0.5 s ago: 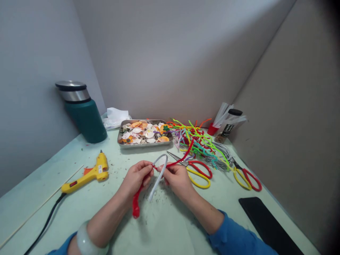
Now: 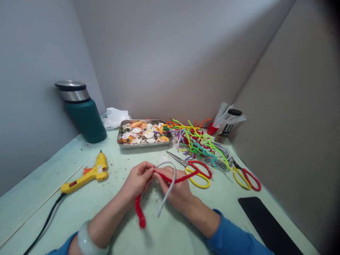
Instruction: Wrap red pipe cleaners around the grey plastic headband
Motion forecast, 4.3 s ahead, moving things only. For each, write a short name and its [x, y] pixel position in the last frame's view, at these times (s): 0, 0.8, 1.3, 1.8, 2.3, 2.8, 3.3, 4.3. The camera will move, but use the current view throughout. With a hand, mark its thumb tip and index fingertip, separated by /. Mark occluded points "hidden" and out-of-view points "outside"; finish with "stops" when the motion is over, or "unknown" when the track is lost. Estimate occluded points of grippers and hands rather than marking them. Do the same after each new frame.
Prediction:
grey plastic headband: [165, 164] [170, 167] [168, 166] [166, 164] [167, 182] [168, 176] [169, 178] [168, 175]
red pipe cleaner: [161, 175] [158, 172] [154, 165] [150, 163] [166, 164] [169, 166] [171, 164] [167, 163]
left hand: [159, 169]/[156, 171] [160, 169]/[155, 175] [157, 165]/[152, 176] [157, 163]/[152, 178] [165, 172]/[158, 184] [162, 171]/[160, 174] [163, 172]/[161, 178] [163, 177]/[163, 171]
right hand: [157, 175]/[151, 171] [158, 177]/[152, 161] [161, 177]/[157, 158] [168, 178]/[158, 172] [160, 167]/[159, 171] [166, 166]/[166, 172] [165, 166]/[165, 171] [160, 165]/[166, 174]

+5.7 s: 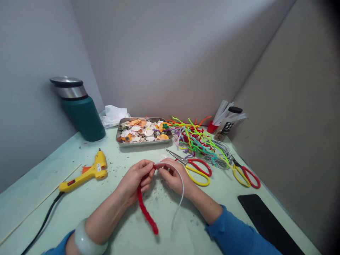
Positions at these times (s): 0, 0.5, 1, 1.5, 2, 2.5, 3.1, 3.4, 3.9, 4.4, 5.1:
grey plastic headband: [163, 164] [161, 163] [161, 164] [161, 164] [160, 162] [159, 161] [157, 160] [157, 159] [155, 165] [169, 180] [168, 177]
red pipe cleaner: [157, 166] [154, 166] [155, 167] [154, 167] [156, 170] [156, 171] [154, 168] [151, 169] [160, 161] [165, 169] [163, 167]
left hand: [156, 163]/[152, 168] [153, 162]/[149, 170] [153, 164]/[150, 169] [153, 164]/[150, 168] [153, 162]/[147, 168] [151, 163]/[146, 170] [151, 160]/[146, 166] [151, 160]/[147, 166] [156, 163]/[152, 168] [165, 174]/[160, 181] [164, 172]/[162, 179]
right hand: [160, 170]/[155, 169] [158, 171]/[156, 171] [159, 171]/[155, 171] [157, 169]/[155, 173] [160, 167]/[161, 177] [166, 160]/[163, 162] [157, 174]/[156, 170] [155, 180]/[149, 169] [161, 165]/[155, 159] [167, 156]/[171, 166] [164, 159]/[167, 170]

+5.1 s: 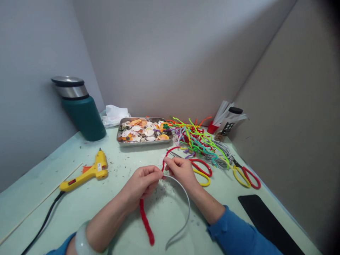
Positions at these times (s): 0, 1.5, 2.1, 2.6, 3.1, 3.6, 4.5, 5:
grey plastic headband: [168, 177] [165, 170] [164, 168] [164, 166] [159, 159] [157, 160] [161, 163] [161, 165]
red pipe cleaner: [164, 166] [158, 170] [159, 169] [159, 168] [157, 169] [152, 165] [157, 167] [159, 165]
left hand: [164, 172]/[162, 179] [158, 168]/[154, 171] [160, 166]/[159, 168] [159, 167]/[161, 167] [151, 161]/[150, 166] [149, 161]/[149, 165] [157, 164]/[156, 166] [158, 165]/[158, 167]
right hand: [165, 158]/[167, 170] [160, 171]/[161, 174] [159, 170]/[159, 172] [160, 168]/[159, 170] [168, 160]/[165, 160] [158, 174]/[151, 170] [159, 173]/[156, 172] [167, 163]/[164, 167]

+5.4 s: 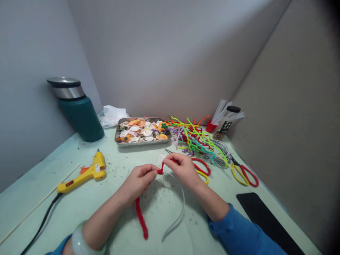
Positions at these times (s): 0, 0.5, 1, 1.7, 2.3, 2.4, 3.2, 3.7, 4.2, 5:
grey plastic headband: [166, 174] [167, 173] [164, 171] [154, 163] [158, 165] [158, 165] [165, 174] [165, 171] [161, 168] [162, 172]
red pipe cleaner: [162, 169] [161, 169] [159, 168] [148, 168] [153, 168] [154, 167] [160, 171] [158, 169] [157, 166] [159, 169]
left hand: [162, 170]/[161, 175] [161, 171]/[161, 169] [161, 168]/[161, 170] [151, 160]/[149, 165] [155, 162]/[154, 167] [156, 163]/[155, 167] [160, 168]/[158, 175] [161, 171]/[160, 168] [158, 166]/[157, 167] [159, 168]/[158, 170]
right hand: [166, 161]/[165, 165] [161, 163]/[163, 168] [158, 170]/[161, 175] [154, 177]/[149, 169] [155, 174]/[155, 183] [157, 172]/[159, 182] [162, 167]/[162, 173] [159, 169]/[162, 175] [160, 163]/[159, 165] [162, 168]/[162, 171]

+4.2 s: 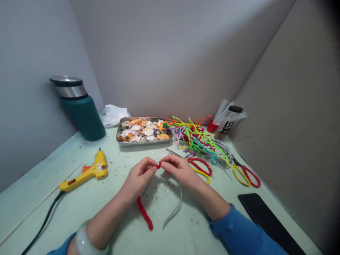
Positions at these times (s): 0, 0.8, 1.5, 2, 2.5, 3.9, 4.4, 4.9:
left hand: [159, 166]/[158, 167] [160, 168]/[159, 170] [161, 170]/[159, 175] [161, 172]/[158, 171] [160, 170]/[160, 170] [154, 161]/[154, 164] [155, 163]/[154, 165] [160, 168]/[158, 173]
right hand: [162, 163]/[160, 164] [163, 168]/[163, 170] [163, 165]/[164, 168] [160, 168]/[166, 171] [160, 167]/[165, 171] [155, 181]/[152, 168] [159, 174]/[157, 177] [166, 162]/[163, 166]

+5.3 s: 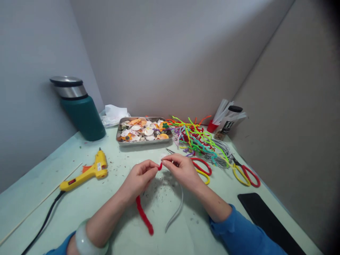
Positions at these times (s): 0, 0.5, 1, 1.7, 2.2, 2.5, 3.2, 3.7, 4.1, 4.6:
grey plastic headband: [164, 169] [159, 165] [160, 162] [162, 163] [161, 166] [161, 159] [159, 167] [160, 169] [165, 173] [166, 173]
red pipe cleaner: [160, 166] [158, 162] [160, 161] [159, 151] [158, 153] [161, 159] [159, 163] [160, 166] [162, 169] [160, 171]
left hand: [161, 167]/[159, 170] [154, 160]/[153, 167] [155, 160]/[150, 168] [153, 164]/[155, 162] [152, 159]/[155, 162] [156, 160]/[156, 163] [158, 165]/[158, 166] [159, 165]/[158, 167] [162, 167]/[158, 174] [163, 174]/[161, 171]
right hand: [165, 161]/[162, 160] [163, 165]/[161, 170] [163, 162]/[161, 166] [175, 151]/[176, 155] [170, 154]/[172, 159] [165, 158]/[166, 163] [160, 163]/[161, 166] [159, 167]/[159, 168] [162, 164]/[163, 169] [160, 167]/[165, 173]

